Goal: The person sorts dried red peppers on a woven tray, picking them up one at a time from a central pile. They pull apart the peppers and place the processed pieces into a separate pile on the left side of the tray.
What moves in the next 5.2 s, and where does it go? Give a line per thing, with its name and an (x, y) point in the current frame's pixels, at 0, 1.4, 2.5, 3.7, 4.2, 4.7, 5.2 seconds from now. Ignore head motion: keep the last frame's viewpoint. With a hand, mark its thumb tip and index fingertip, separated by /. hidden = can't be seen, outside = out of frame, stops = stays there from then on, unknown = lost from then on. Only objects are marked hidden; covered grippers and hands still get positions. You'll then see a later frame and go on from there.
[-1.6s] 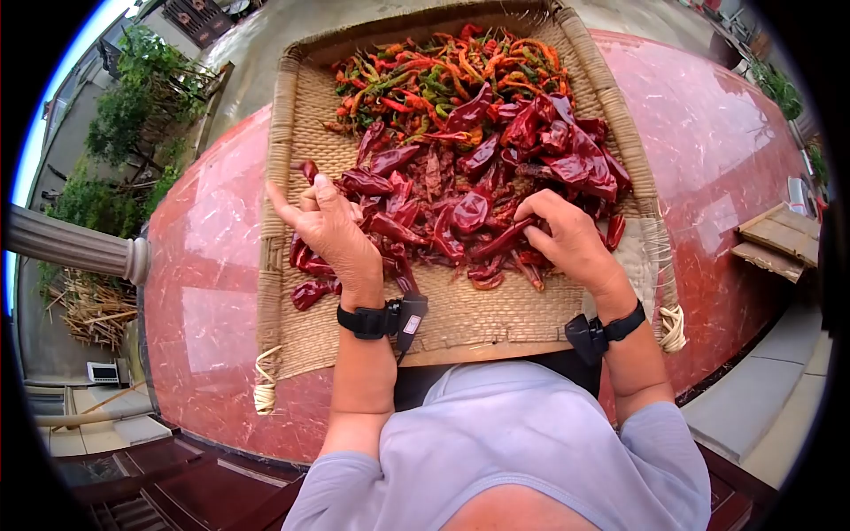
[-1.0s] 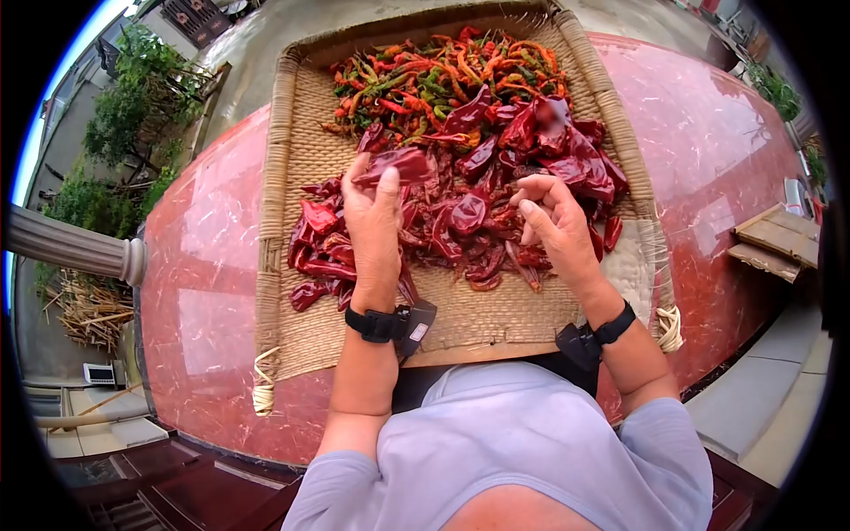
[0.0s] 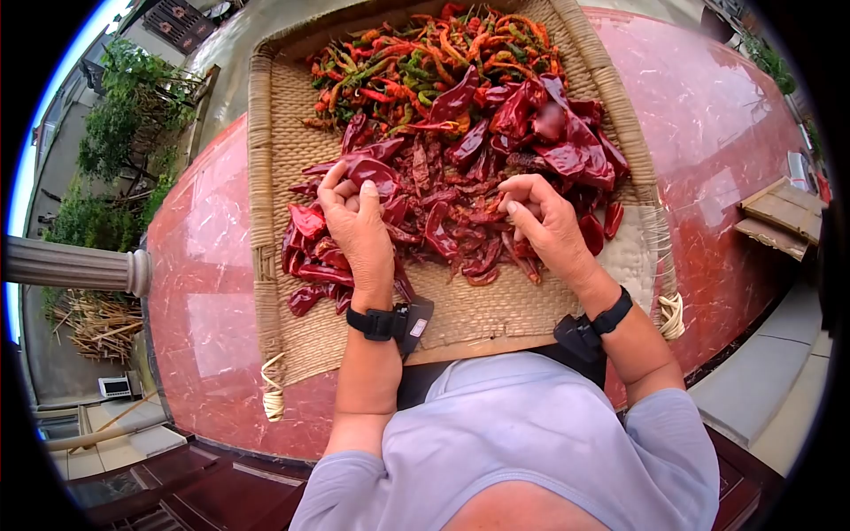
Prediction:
curved dark red pepper: (438, 230) (379, 170) hidden hidden hidden hidden hidden
red pepper with yellow tip: hidden hidden (473, 195) (343, 152) stops
tapered dark red pepper: (453, 100) (453, 100) (453, 100) (454, 123) hidden hidden hidden
purplish dried pepper: (467, 146) (467, 146) (467, 146) (467, 146) (455, 171) hidden hidden
slender maroon pepper: hidden hidden hidden hidden hidden (473, 137) (480, 165)
left hand: (370, 181)/(344, 164) (367, 171)/(350, 153) (468, 181)/(475, 187) (441, 133)/(444, 123) (452, 189)/(454, 175) (470, 172)/(472, 149) (472, 179)/(466, 159)
right hand: (511, 207)/(503, 189) (509, 220)/(501, 192) (505, 218)/(500, 194) (516, 208)/(522, 171) (523, 201)/(524, 173) (519, 208)/(514, 180) (522, 204)/(526, 167)

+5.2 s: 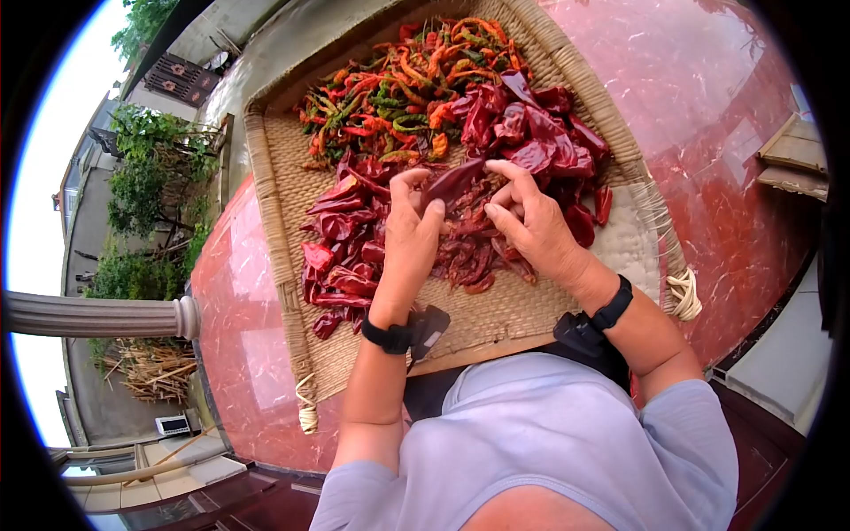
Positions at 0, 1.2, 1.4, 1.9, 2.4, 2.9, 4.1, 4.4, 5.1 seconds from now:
slender maroon pepper: (453, 181) (354, 199) (354, 199) (354, 199) hidden hidden hidden hidden hidden
flat red dried pepper: hidden hidden (451, 149) (410, 224) (320, 200) (320, 200) hidden hidden hidden
short dark red pepper: hidden hidden hidden hidden (529, 129) (454, 227) hidden hidden hidden
broad maroon pepper: hidden hidden hidden hidden hidden hidden (494, 245) (437, 219) (342, 220)
left hand: (441, 197)/(434, 179) (365, 227)/(397, 199) (377, 227)/(406, 202) (380, 225)/(403, 217) (335, 235)/(356, 193) (409, 243)/(430, 199) (409, 228)/(419, 200) (427, 229)/(445, 212) (322, 242)/(339, 203)
right hand: (492, 210)/(491, 173) (483, 171)/(459, 142) (476, 157)/(450, 130) (432, 225)/(427, 212) (536, 134)/(536, 99) (455, 205)/(440, 199) (492, 230)/(479, 223) (441, 238)/(441, 223) (549, 197)/(538, 180)

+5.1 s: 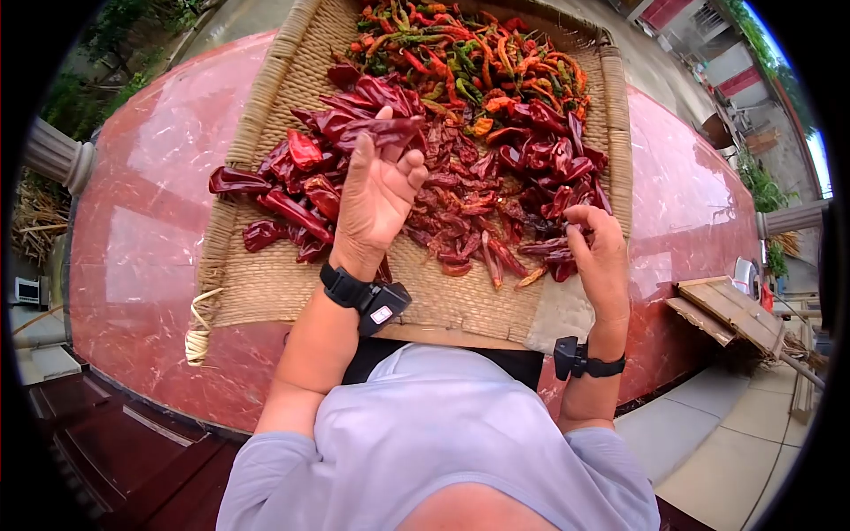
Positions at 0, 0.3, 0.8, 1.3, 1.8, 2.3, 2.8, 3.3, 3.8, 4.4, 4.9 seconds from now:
broad maroon pepper: (385, 130) (386, 137) (386, 149) hidden hidden hidden hidden hidden hidden hidden hidden
long narrow maroon pepper: (545, 247) (554, 249) (488, 204) (372, 109) (377, 128) (377, 128) (377, 128) (377, 128) (377, 128) hidden hidden
flat crimson pepper: hidden hidden hidden hidden (512, 227) (367, 118) hidden hidden hidden hidden hidden
thin orange-red pepper: (490, 259) (490, 259) (490, 259) (490, 259) (490, 259) (490, 259) (486, 237) (427, 132) hidden hidden hidden
blackish dried pepper: hidden hidden hidden hidden hidden hidden hidden hidden (500, 200) (399, 145) (377, 135)
left hand: (359, 137)/(389, 110) (349, 145)/(380, 100) (481, 201)/(496, 196) (332, 133)/(390, 113) (480, 215)/(485, 186) (369, 143)/(409, 114) (484, 219)/(486, 201) (380, 138)/(393, 116) (469, 199)/(472, 185) (395, 140)/(425, 126) (368, 139)/(405, 118)
right hand: (574, 229)/(574, 212) (574, 261)/(574, 238) (511, 219)/(507, 210) (507, 259)/(513, 234) (516, 232)/(523, 202) (497, 263)/(507, 237) (495, 245)/(498, 222) (515, 216)/(516, 185) (523, 193)/(532, 178) (552, 188)/(564, 161) (577, 174)/(586, 160)

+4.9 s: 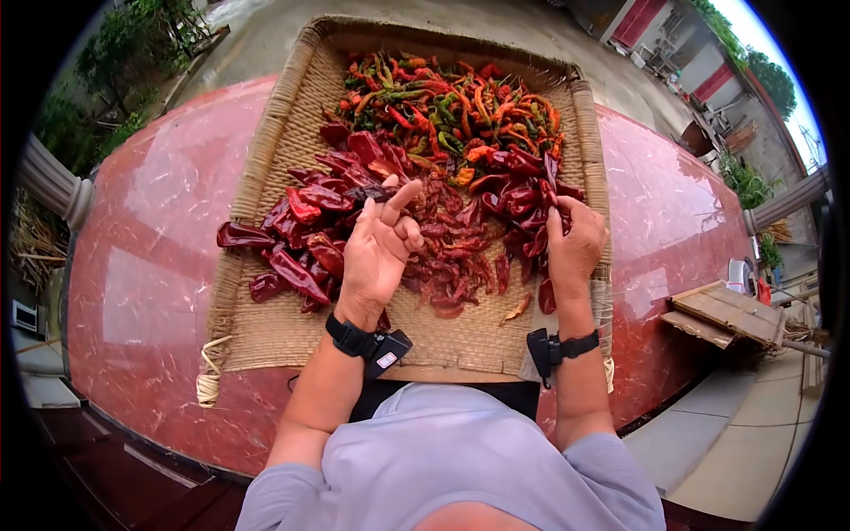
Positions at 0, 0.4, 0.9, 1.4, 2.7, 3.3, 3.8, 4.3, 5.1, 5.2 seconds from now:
wrinkled dark red pepper: (558, 212) (557, 222) (435, 229) (376, 175) hidden hidden hidden hidden hidden hidden
smooth maroon pepper: hidden hidden hidden hidden hidden (503, 199) (467, 230) (369, 190) (357, 191) (357, 191)
dark red dried pepper: hidden hidden hidden hidden hidden hidden hidden (496, 202) (456, 235) (456, 236)
left hand: (361, 198)/(394, 176) (374, 202)/(307, 177) (423, 218)/(434, 218) (378, 200)/(333, 174) (392, 207)/(372, 170) (422, 223)/(426, 202) (457, 243)/(456, 240) (383, 199)/(409, 185) (439, 230)/(445, 220) (441, 232)/(443, 226)
right hand: (554, 213)/(561, 199) (546, 220)/(546, 210) (456, 249)/(454, 239) (522, 222)/(521, 189) (509, 209)/(510, 184) (515, 201)/(519, 178) (484, 219)/(472, 207) (501, 223)/(506, 203) (473, 235)/(474, 225) (472, 238)/(473, 226)

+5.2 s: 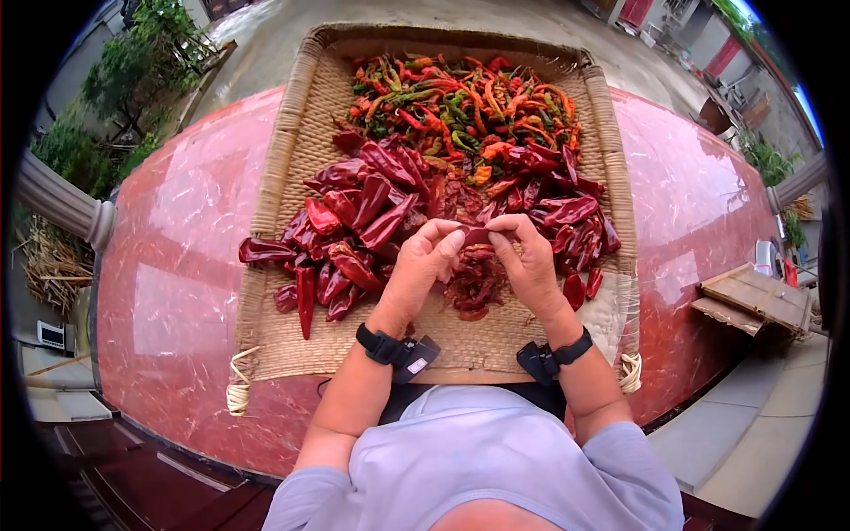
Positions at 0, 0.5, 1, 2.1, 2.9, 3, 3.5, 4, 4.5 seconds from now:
dark red dried pepper: (475, 238) (388, 185) (368, 201) (368, 201) (368, 201) (368, 201) hidden hidden hidden
pale streaked red pepper: hidden hidden (523, 201) (478, 216) (395, 193) (382, 189) (372, 207) (372, 207) hidden
small slim red pepper: hidden hidden hidden hidden hidden hidden (535, 206) (461, 229) hidden
left hand: (460, 235)/(462, 228) (394, 210)/(419, 187) (436, 226)/(452, 207) (426, 223)/(439, 194) (390, 211)/(417, 192) (390, 217)/(407, 178) (439, 229)/(450, 203) (431, 220)/(446, 214) (415, 220)/(373, 175)
right hand: (492, 239)/(491, 226) (529, 216)/(530, 194) (521, 208)/(522, 190) (494, 229)/(489, 204) (523, 211)/(519, 187) (521, 211)/(518, 184) (526, 213)/(527, 196) (504, 231)/(499, 217) (511, 222)/(498, 211)

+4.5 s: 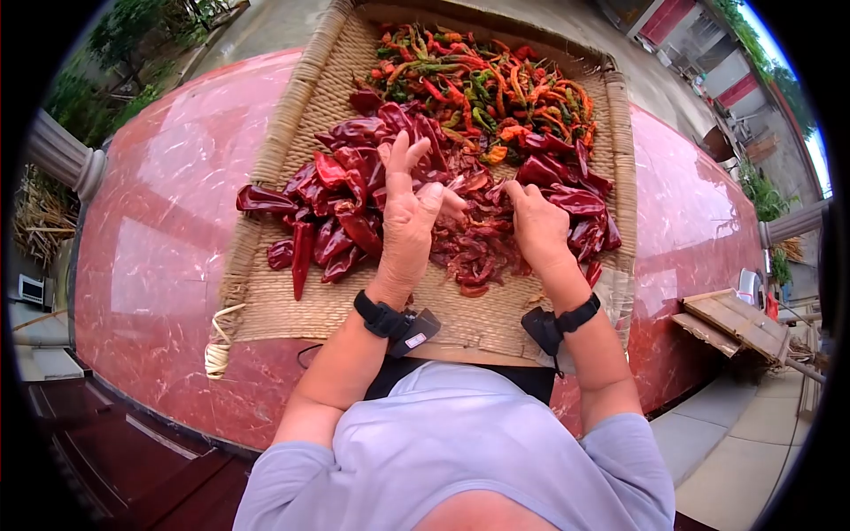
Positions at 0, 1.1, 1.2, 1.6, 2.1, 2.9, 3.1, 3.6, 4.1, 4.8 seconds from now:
large smooth red pepper: hidden (446, 175) (423, 152) (420, 165) (420, 165) (420, 165) (420, 165) hidden hidden hidden
plump dark red pepper: (537, 171) (537, 171) (537, 171) (515, 180) (484, 210) hidden hidden hidden hidden hidden
long crimson pepper: hidden hidden hidden hidden hidden (589, 183) (521, 212) (440, 165) (422, 167) (422, 167)
crumpled maroon pepper: hidden hidden hidden hidden hidden hidden hidden hidden (571, 216) (514, 212)
left hand: (438, 183)/(398, 133) (433, 176)/(446, 179) (416, 170)/(435, 171) (438, 185)/(457, 162) (486, 211)/(484, 199) (493, 231)/(510, 220) (495, 229)/(509, 216) (388, 169)/(471, 171) (443, 196)/(419, 135) (496, 230)/(495, 227)
right hand: (521, 204)/(509, 192) (510, 214)/(506, 203) (531, 194)/(530, 180) (526, 193)/(528, 166) (491, 237)/(494, 216) (594, 205)/(599, 192) (537, 234)/(537, 221) (560, 223)/(574, 203) (564, 221)/(570, 201) (528, 225)/(525, 205)

